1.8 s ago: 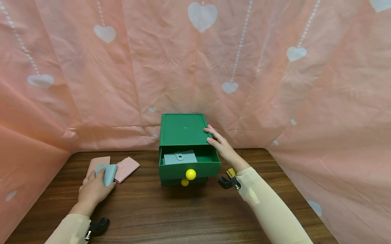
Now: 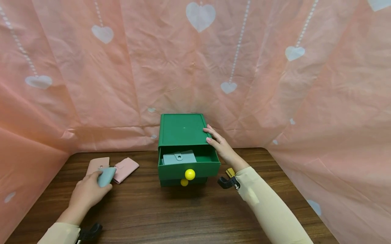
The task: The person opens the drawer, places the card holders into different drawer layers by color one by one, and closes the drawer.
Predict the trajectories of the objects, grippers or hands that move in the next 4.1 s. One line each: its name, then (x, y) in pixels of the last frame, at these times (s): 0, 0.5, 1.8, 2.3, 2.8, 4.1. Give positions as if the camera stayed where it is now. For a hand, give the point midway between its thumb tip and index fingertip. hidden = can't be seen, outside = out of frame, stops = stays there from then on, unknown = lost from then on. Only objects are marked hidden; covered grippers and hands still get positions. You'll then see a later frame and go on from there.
light blue card holder: (106, 176) (106, 175) (107, 165) (112, 159) (121, 155) (139, 149)
left hand: (109, 178) (110, 176) (112, 163) (116, 160) (128, 155) (145, 149)

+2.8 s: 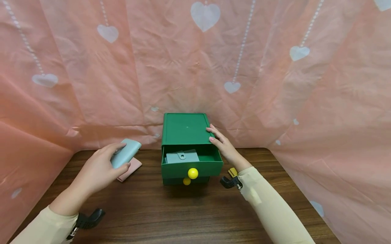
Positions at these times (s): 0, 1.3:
light blue card holder: (125, 153) (143, 147)
left hand: (132, 153) (149, 147)

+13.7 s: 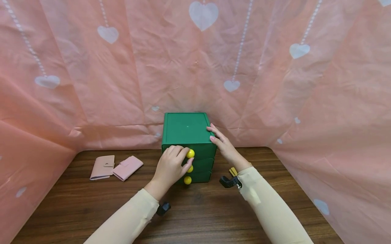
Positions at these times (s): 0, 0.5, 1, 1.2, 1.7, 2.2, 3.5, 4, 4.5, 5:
green middle drawer with yellow knob: (194, 165) (194, 165) (194, 165) (194, 165) (192, 163) (191, 164) (191, 167) (191, 171) (192, 175) (191, 178)
left hand: (194, 155) (193, 155) (189, 162) (189, 165) (192, 169) (193, 169) (193, 173) (194, 177) (195, 182) (196, 187)

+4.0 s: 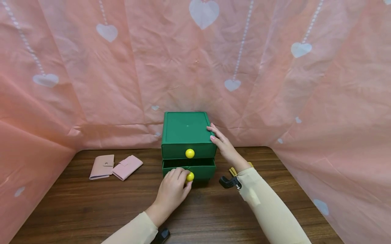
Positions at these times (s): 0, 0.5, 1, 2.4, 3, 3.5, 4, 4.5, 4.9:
green middle drawer with yellow knob: (191, 171) (192, 175) (191, 179) (191, 182) stops
left hand: (194, 177) (195, 182) (196, 187) (196, 190) (190, 191) (178, 184) (161, 172) (147, 163) (143, 158)

